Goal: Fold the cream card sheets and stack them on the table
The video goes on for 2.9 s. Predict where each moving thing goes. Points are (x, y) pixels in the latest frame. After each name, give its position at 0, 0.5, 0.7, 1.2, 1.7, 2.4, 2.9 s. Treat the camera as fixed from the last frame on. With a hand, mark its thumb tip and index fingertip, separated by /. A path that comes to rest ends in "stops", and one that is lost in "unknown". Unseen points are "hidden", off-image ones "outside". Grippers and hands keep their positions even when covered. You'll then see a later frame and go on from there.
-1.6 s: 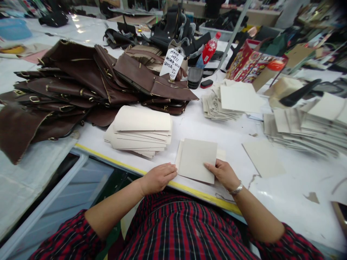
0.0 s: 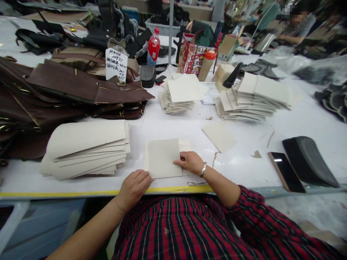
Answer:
grey square card: (165, 158) (163, 155) (163, 157) (162, 157) (163, 158) (164, 154) (169, 165)
long cream sheet: (168, 157) (168, 157) (168, 157) (168, 157) (168, 157) (168, 157) (170, 166)
left hand: (151, 182)/(151, 182) (167, 185)/(173, 178) (168, 184)/(174, 176) (154, 166)/(148, 151) (154, 169)/(153, 152) (155, 167)/(154, 152) (167, 152)/(164, 145)
right hand: (175, 162)/(182, 163) (174, 162)/(181, 163) (175, 151)/(179, 155) (173, 149)/(179, 153) (172, 148)/(178, 152) (165, 153)/(168, 135) (176, 163)/(180, 145)

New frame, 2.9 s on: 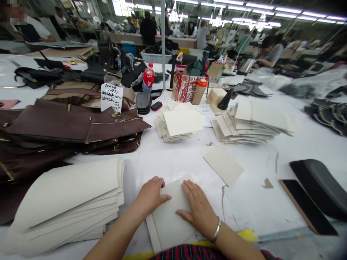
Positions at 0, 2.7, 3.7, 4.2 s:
grey square card: (223, 165) (223, 165) (219, 159) (214, 173)
long cream sheet: (173, 215) (260, 111) stops
long cream sheet: (70, 186) (70, 186) (145, 190) (172, 192)
left hand: (169, 195)/(165, 186) (150, 202)/(154, 183) unknown

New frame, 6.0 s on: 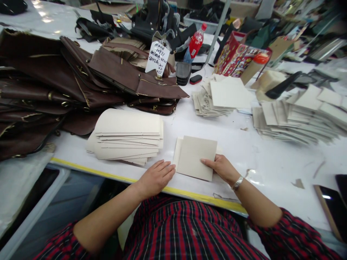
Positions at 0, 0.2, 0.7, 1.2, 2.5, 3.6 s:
grey square card: (197, 157) (197, 158) (200, 159) (204, 158) (209, 158) (198, 143)
left hand: (168, 178)/(176, 172) (170, 179)/(178, 172) (178, 177)/(180, 173) (183, 174)/(179, 175) (202, 180)/(210, 177) (187, 161)/(189, 147)
right hand: (204, 160)/(201, 158) (203, 160)/(201, 158) (203, 160)/(201, 158) (204, 160)/(205, 160) (210, 157)/(214, 161) (207, 145)/(212, 147)

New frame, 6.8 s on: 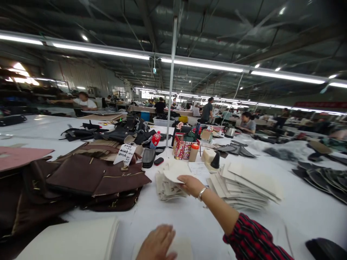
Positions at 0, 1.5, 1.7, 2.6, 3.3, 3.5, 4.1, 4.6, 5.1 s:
grey square card: (177, 172) outside outside outside outside outside outside outside outside
right hand: (179, 184)/(177, 181) outside outside outside outside outside outside (171, 257)/outside outside/(157, 237)

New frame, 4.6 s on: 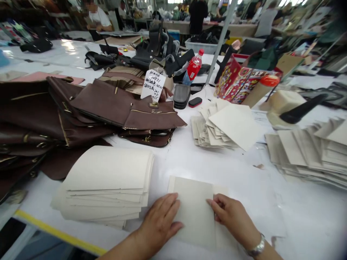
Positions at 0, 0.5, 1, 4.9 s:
grey square card: (193, 211) (194, 206) (210, 233) hidden
grey square card: (237, 125) (237, 125) (237, 125) (266, 81)
long cream sheet: (198, 212) (198, 212) (208, 229) outside
long cream sheet: (107, 169) (107, 169) (107, 169) (206, 211)
left hand: (180, 223)/(179, 204) (179, 221)/(185, 204) (195, 219)/(195, 202) (221, 242)/(219, 208)
right hand: (210, 200)/(216, 212) (191, 210)/(196, 182) (211, 224)/(227, 195) (312, 106)/(294, 95)

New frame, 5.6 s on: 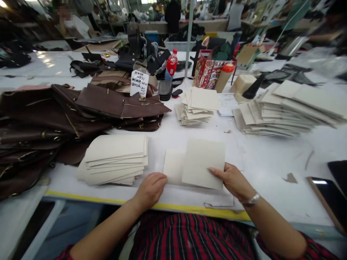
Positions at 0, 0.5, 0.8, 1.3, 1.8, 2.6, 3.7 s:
grey square card: (204, 163) (185, 167) stops
left hand: (162, 184)/(169, 179) (158, 191)/(167, 185) (158, 192)/(166, 186) (157, 190)/(166, 182) (158, 189)/(167, 179) (171, 187)/(169, 186) (192, 196)/(200, 188)
right hand: (211, 168)/(207, 163) (190, 171)/(189, 169) (189, 171)/(189, 169) (189, 171)/(189, 168) (189, 171)/(189, 168) (194, 171)/(198, 171) (195, 170)/(200, 170)

